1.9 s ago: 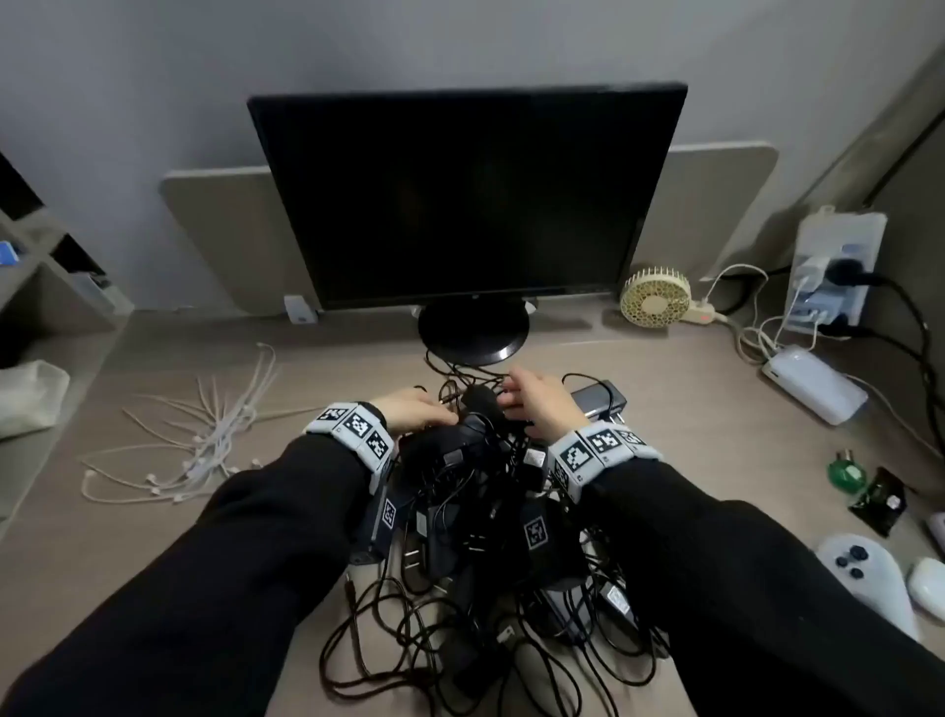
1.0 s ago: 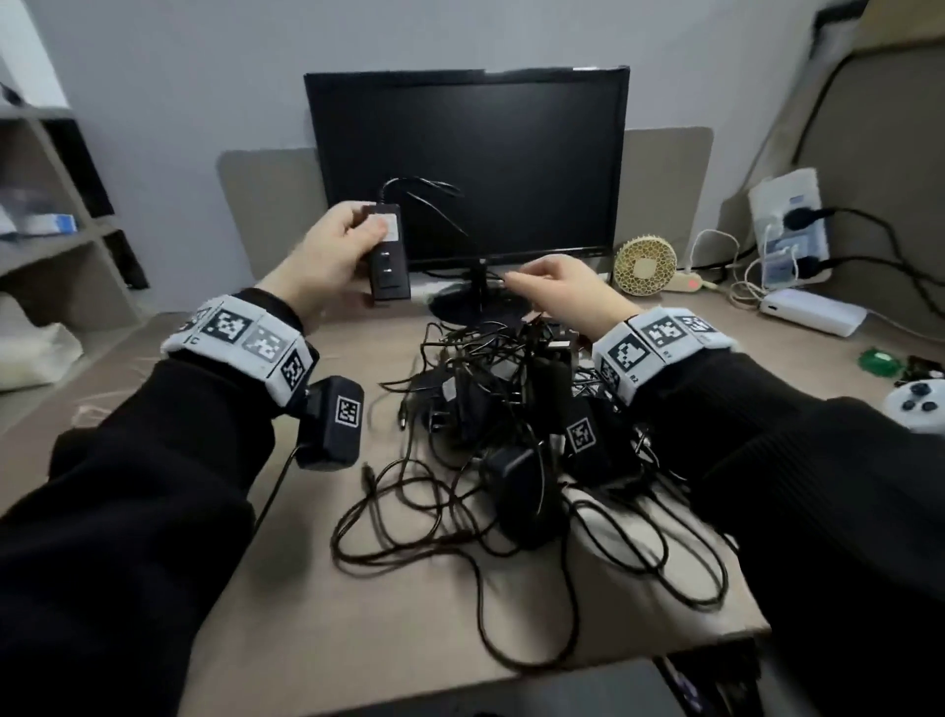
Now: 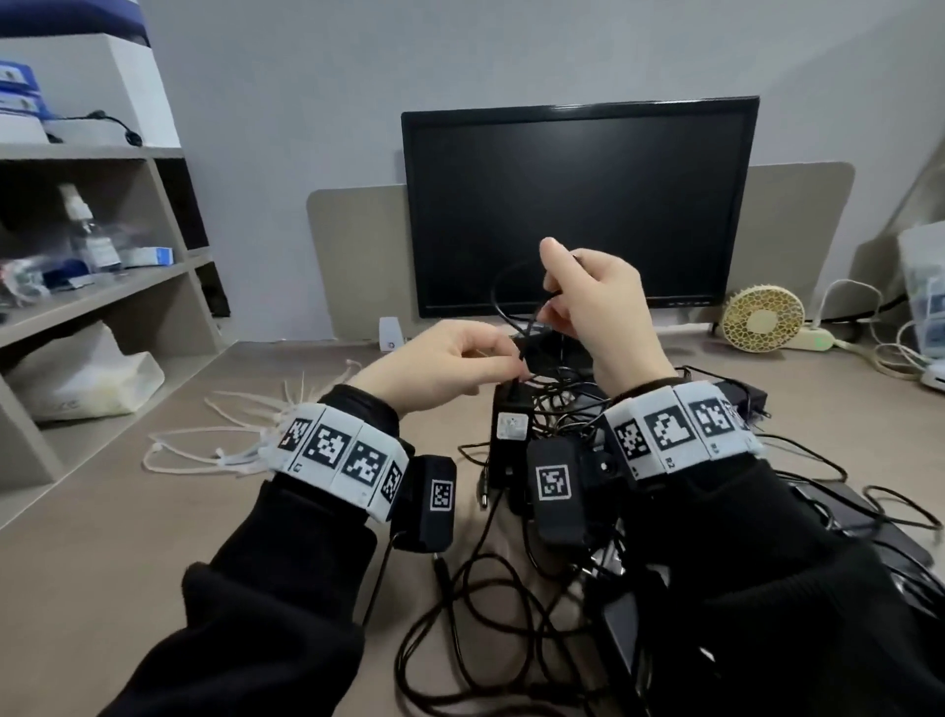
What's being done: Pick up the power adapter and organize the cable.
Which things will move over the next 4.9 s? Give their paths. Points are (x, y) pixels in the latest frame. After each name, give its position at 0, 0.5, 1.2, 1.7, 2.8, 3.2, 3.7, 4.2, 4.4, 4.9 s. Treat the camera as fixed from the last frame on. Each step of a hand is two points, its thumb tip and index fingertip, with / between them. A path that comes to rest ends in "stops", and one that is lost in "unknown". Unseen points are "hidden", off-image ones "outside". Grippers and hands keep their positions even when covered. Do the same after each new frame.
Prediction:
black power adapter with cable: (511, 432) (463, 404) (525, 400) (532, 366) (520, 424) (521, 423) (541, 395) (535, 382) (553, 392) (544, 413)
left hand: (521, 362)/(525, 374) (483, 328)/(491, 341) (502, 342)/(527, 341) (548, 434)/(586, 406) (438, 271)/(460, 290) (492, 308)/(474, 295) (519, 353)/(530, 356) (443, 336)/(416, 364) (407, 295)/(388, 326) (449, 262)/(471, 275)
right hand: (551, 247)/(547, 285) (525, 253)/(530, 308) (537, 270)/(525, 279) (585, 204)/(592, 214) (476, 308)/(444, 324) (446, 345)/(442, 345) (521, 241)/(501, 263) (562, 228)/(558, 243) (533, 255)/(519, 271) (484, 280)/(457, 293)

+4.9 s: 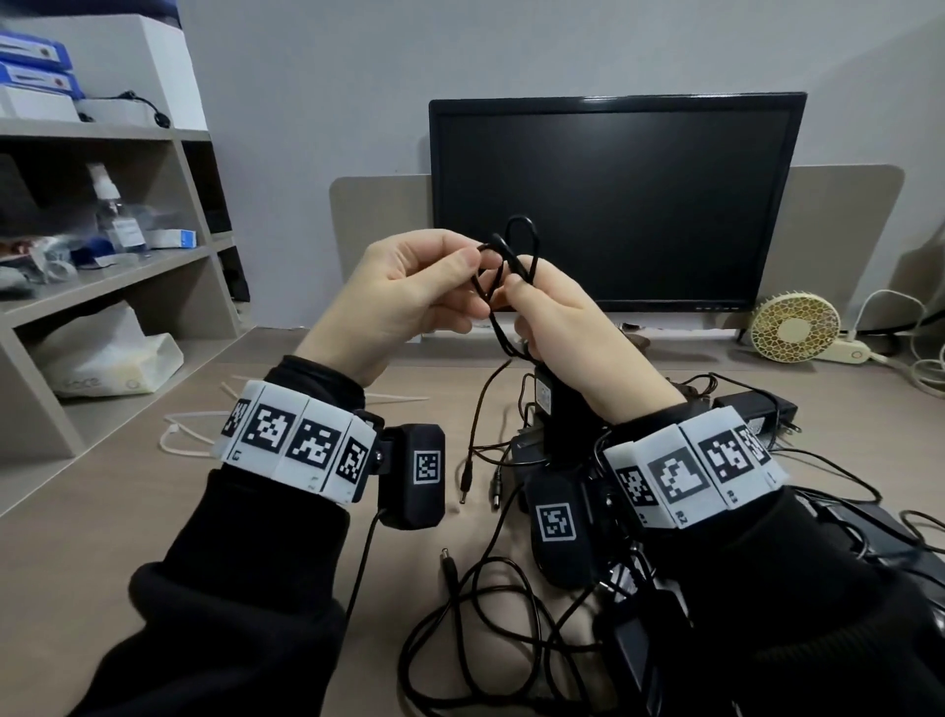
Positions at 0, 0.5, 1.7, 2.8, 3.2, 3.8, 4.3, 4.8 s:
black power adapter with cable: (564, 414) (530, 418) (546, 428) (539, 423) (522, 443) (524, 437) (531, 436) (536, 430)
left hand: (473, 254)/(495, 268) (482, 245)/(499, 243) (564, 346)/(600, 419) (467, 242)/(489, 233) (500, 271)/(536, 224) (463, 260)/(476, 239) (344, 411)/(327, 410) (356, 363)/(364, 353)
right hand: (508, 274)/(480, 286) (489, 277)/(478, 303) (537, 234)/(536, 246) (499, 287)/(473, 283) (482, 300)/(476, 301) (498, 285)/(483, 309) (501, 285)/(497, 310) (499, 289)/(493, 317)

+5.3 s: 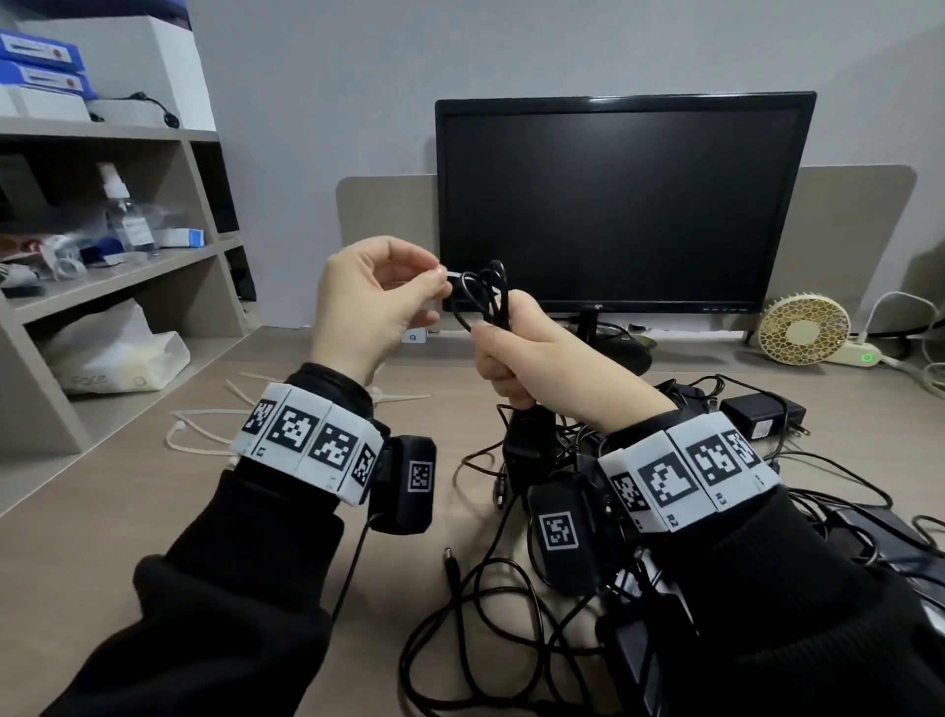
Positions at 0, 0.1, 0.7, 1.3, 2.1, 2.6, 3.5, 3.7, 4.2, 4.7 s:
black power adapter with cable: (530, 446) (526, 452) (542, 426) (548, 443) (543, 429) (548, 434) (555, 410) (557, 408) (557, 408) (558, 418)
white zip tie: (453, 275) (547, 244) (605, 244) (515, 263) (471, 295) (510, 308) (543, 285) (544, 283) (549, 286) (545, 295)
left hand: (441, 271)/(435, 270) (445, 269)/(437, 267) (487, 308)/(469, 298) (510, 313)/(542, 240) (506, 300)/(521, 304) (465, 319)/(462, 320) (520, 311)/(524, 305) (524, 311)/(530, 303) (530, 310)/(540, 304) (533, 322)/(524, 323)
right hand: (465, 324)/(477, 329) (457, 326)/(457, 324) (498, 283)/(483, 302) (498, 321)/(498, 344) (512, 266)/(531, 297) (535, 250)/(540, 276) (528, 240)/(557, 274) (538, 235)/(561, 272) (530, 239)/(553, 272) (516, 247)/(524, 286)

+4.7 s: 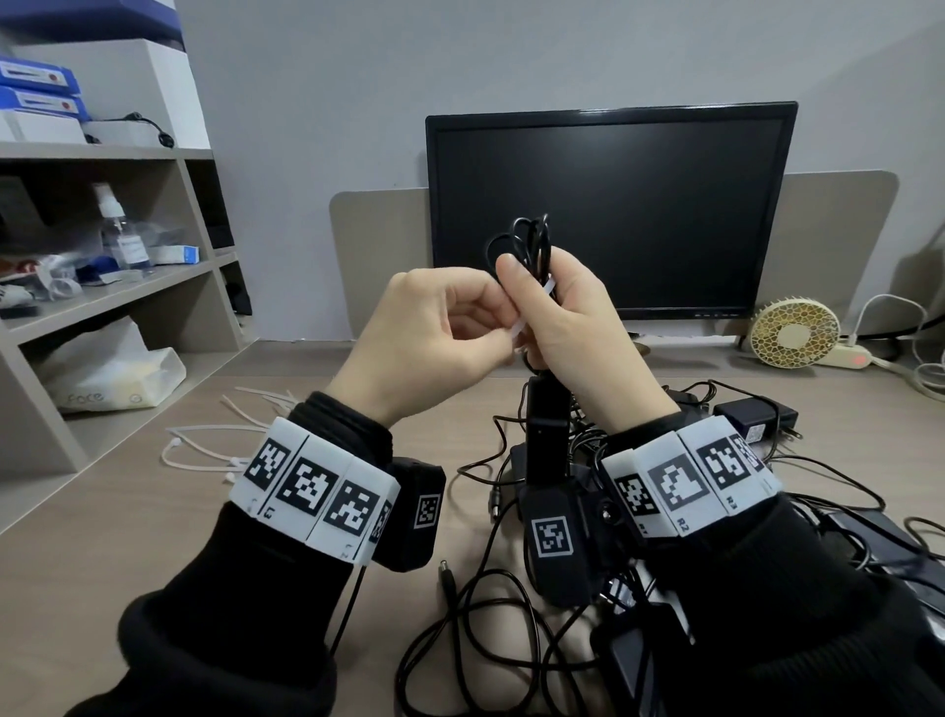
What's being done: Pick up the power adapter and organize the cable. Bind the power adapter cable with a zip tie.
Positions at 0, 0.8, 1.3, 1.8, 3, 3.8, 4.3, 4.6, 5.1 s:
black power adapter with cable: (548, 429) (543, 442) (586, 416) (580, 421) outside outside (9, 570) stops
white zip tie: (532, 308) (580, 272) (518, 307) (579, 266) hidden hidden (118, 464) stops
left hand: (520, 334)/(511, 335) (516, 310)/(518, 334) (446, 330)/(455, 345) (545, 268)/(480, 332) outside (203, 456)/(215, 446) (526, 455)/(542, 444) (540, 478)/(537, 442) (527, 509)/(528, 438)
right hand: (502, 261)/(512, 299) (485, 273)/(519, 327) (535, 254)/(589, 292) (520, 238)/(566, 298) (110, 440)/(104, 449) (299, 390)/(285, 399) (556, 370)/(546, 381) (560, 372)/(551, 380) (539, 324)/(527, 334)

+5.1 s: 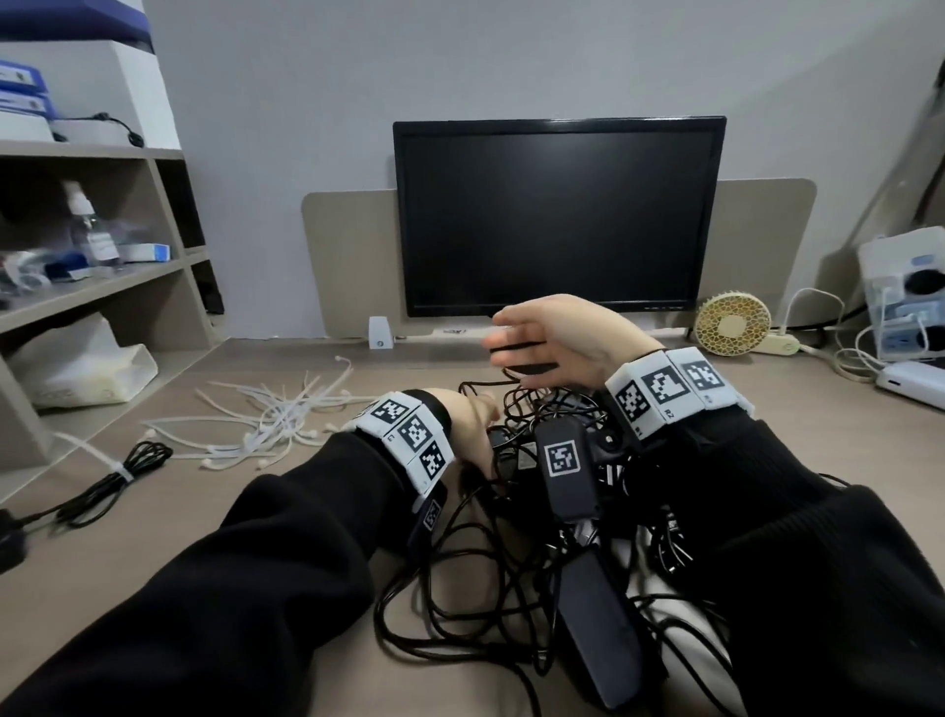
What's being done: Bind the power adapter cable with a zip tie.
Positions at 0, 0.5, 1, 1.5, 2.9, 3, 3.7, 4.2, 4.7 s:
black power adapter with cable: (499, 451) (419, 360) (479, 389) (476, 383) (488, 369) (485, 372) (506, 396) (496, 404) (502, 389)
left hand: (492, 482)/(493, 419) (448, 336)/(429, 255) (402, 273)/(378, 236) (418, 295)/(417, 259) (414, 337)/(400, 356) (401, 328)/(393, 338) (420, 248)/(423, 229) (453, 263)/(447, 237) (471, 292)/(472, 278)
right hand: (498, 311)/(488, 320) (450, 293)/(441, 296) (456, 345)/(424, 344) (469, 351)/(436, 356) (525, 246)/(536, 264) (512, 256)/(522, 269) (461, 301)/(453, 316) (428, 295)/(435, 331) (460, 256)/(438, 289)

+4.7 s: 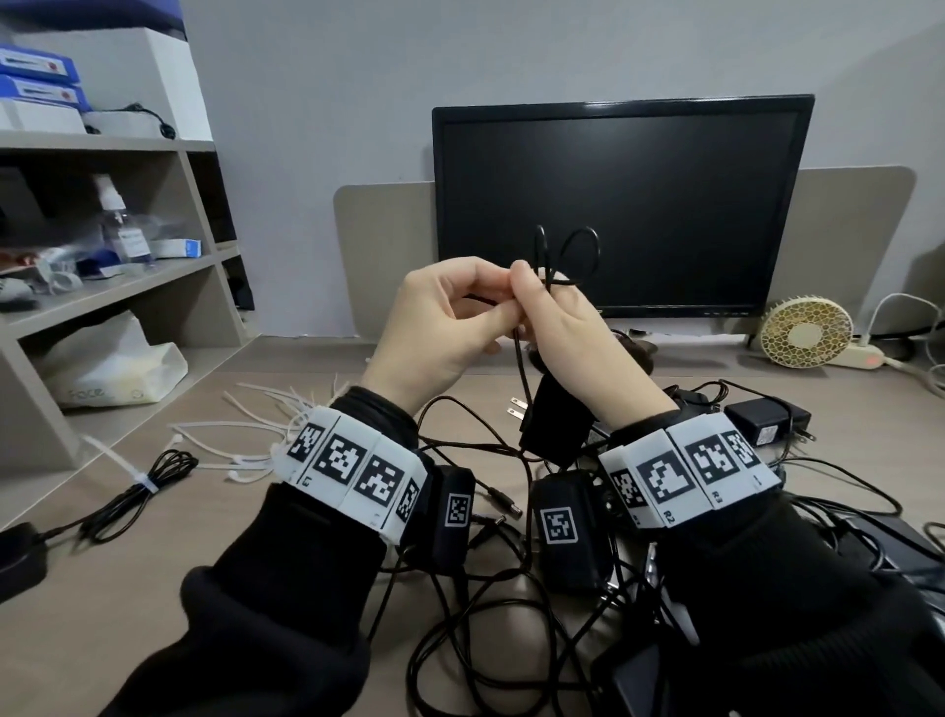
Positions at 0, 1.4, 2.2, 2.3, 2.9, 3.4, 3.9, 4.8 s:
black power adapter with cable: (558, 418) (574, 435) (557, 443) (558, 442) (561, 435) (568, 399) (588, 425) (560, 434)
left hand: (524, 304)/(526, 288) (467, 246)/(428, 278) (491, 238)/(511, 293) (488, 241)/(514, 287) (495, 251)/(504, 241) (534, 346)/(525, 373) (504, 299)/(488, 295) (390, 419)/(378, 420)
right hand: (513, 263)/(487, 301) (521, 268)/(500, 307) (478, 334)/(474, 361) (481, 327)/(476, 351) (496, 280)/(481, 320) (621, 222)/(591, 236) (533, 247)/(524, 297) (533, 272)/(508, 287)

